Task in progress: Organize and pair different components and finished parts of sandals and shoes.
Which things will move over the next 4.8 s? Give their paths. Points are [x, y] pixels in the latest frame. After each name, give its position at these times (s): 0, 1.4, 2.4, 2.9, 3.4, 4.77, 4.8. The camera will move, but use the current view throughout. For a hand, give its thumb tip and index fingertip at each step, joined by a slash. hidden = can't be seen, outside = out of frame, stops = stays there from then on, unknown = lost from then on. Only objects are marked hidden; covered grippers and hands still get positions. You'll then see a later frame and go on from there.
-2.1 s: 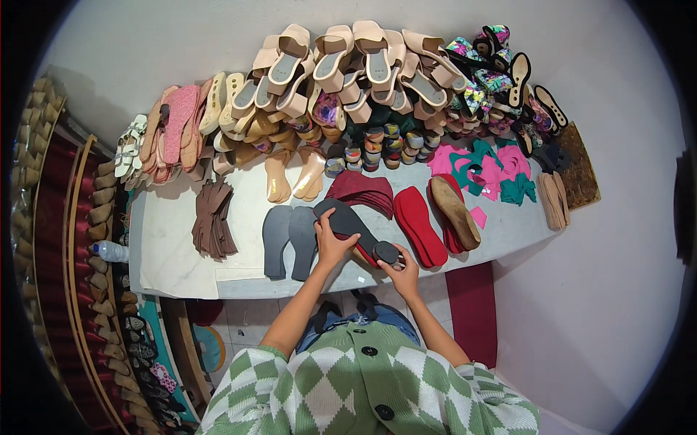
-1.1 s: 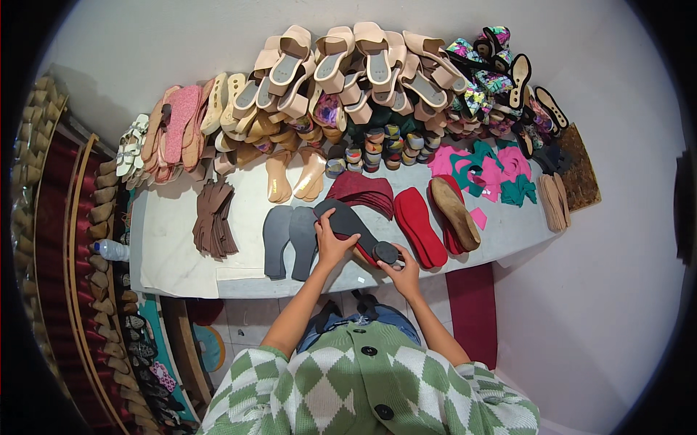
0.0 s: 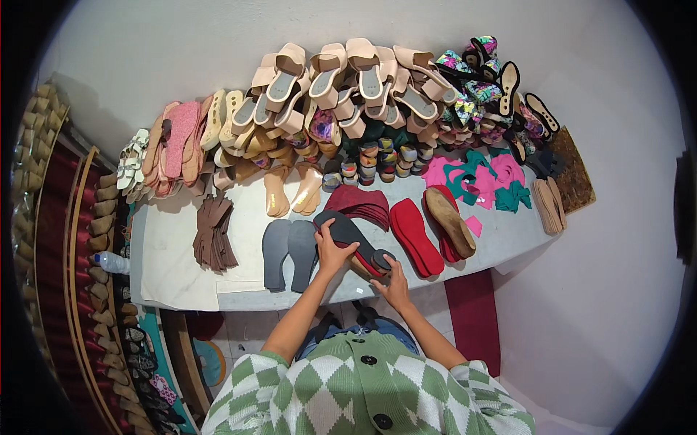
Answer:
wooden shoe last: [360, 268] [363, 257] [361, 257] [363, 261] [363, 273] [367, 255] [367, 255]
left hand: [357, 246]/[331, 220] [359, 234]/[339, 211] [326, 220]/[336, 212] [327, 225]/[334, 213] [325, 247]/[323, 234] [329, 239]/[325, 226] [329, 240]/[325, 225]
right hand: [373, 282]/[387, 256] [375, 274]/[390, 243] [376, 275]/[390, 243] [381, 275]/[392, 244] [386, 285]/[385, 256] [397, 267]/[397, 253] [396, 269]/[397, 252]

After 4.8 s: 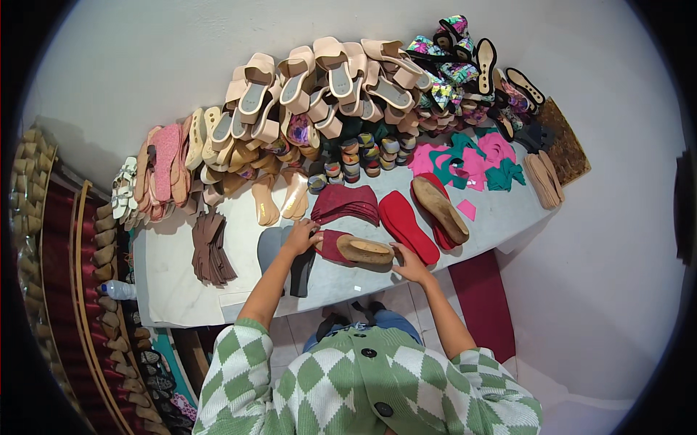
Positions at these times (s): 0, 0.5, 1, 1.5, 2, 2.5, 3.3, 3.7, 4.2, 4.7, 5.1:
red sandal with maroon strap and black sole: [340, 249] [340, 249] [338, 249] [341, 249] [351, 249] stops
wooden shoe last: [363, 252] [364, 252] [361, 251] [364, 250] [394, 252] [405, 221] stops
left hand: [322, 242]/[318, 227] [318, 257]/[321, 230] [320, 260]/[323, 233] [321, 257]/[323, 232] [319, 253]/[323, 232] [319, 252]/[321, 231] [332, 267]/[322, 239] [334, 266]/[325, 231] [334, 266]/[325, 232] [327, 264]/[324, 232] [321, 244]/[324, 222]
right hand: [392, 264]/[391, 246] [384, 269]/[386, 246] [372, 266]/[374, 233] [380, 264]/[373, 242] [418, 269]/[415, 246] [420, 245]/[428, 226] [386, 251]/[391, 229] [382, 267]/[382, 245] [385, 267]/[382, 245] [383, 268]/[383, 245] [381, 257]/[387, 251]

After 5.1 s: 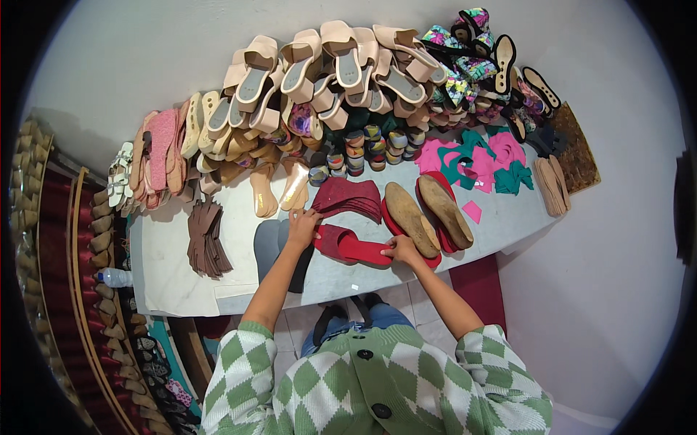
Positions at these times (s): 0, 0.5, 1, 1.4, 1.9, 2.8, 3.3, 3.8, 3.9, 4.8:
red sandal with maroon strap and black sole: [353, 247] [353, 250] [354, 247] [358, 248] [358, 248] [304, 330] [250, 392] [186, 428] [177, 430] outside
left hand: [319, 237]/[323, 215] [318, 235]/[320, 224] [318, 238]/[312, 222] [323, 236]/[316, 221] [322, 232]/[319, 229] [263, 345]/[262, 336] [224, 398]/[222, 391] [165, 422]/[165, 418] [157, 422]/[157, 418] [133, 430]/[130, 425]
right hand: [380, 255]/[387, 248] [380, 256]/[390, 250] [379, 256]/[393, 255] [381, 256]/[393, 250] [400, 253]/[397, 252] [347, 316]/[349, 308] [282, 381]/[283, 374] [207, 432]/[210, 424] outside/[201, 429] outside

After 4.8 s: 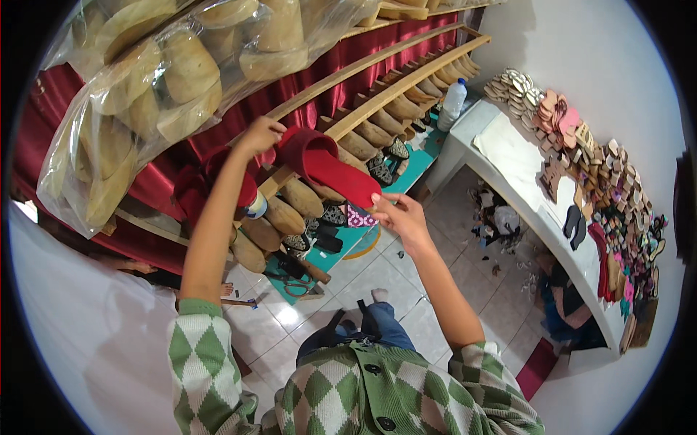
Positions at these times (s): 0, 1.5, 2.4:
red sandal with maroon strap and black sole: [327, 167] [269, 147] [285, 152]
striped block heel with black tip: hidden [287, 178] [300, 170]
left hand: [279, 140]/[285, 134] [242, 125]/[248, 122] [408, 208]/[411, 190]
right hand: [376, 196]/[379, 199] [287, 164]/[304, 173] [444, 232]/[448, 214]

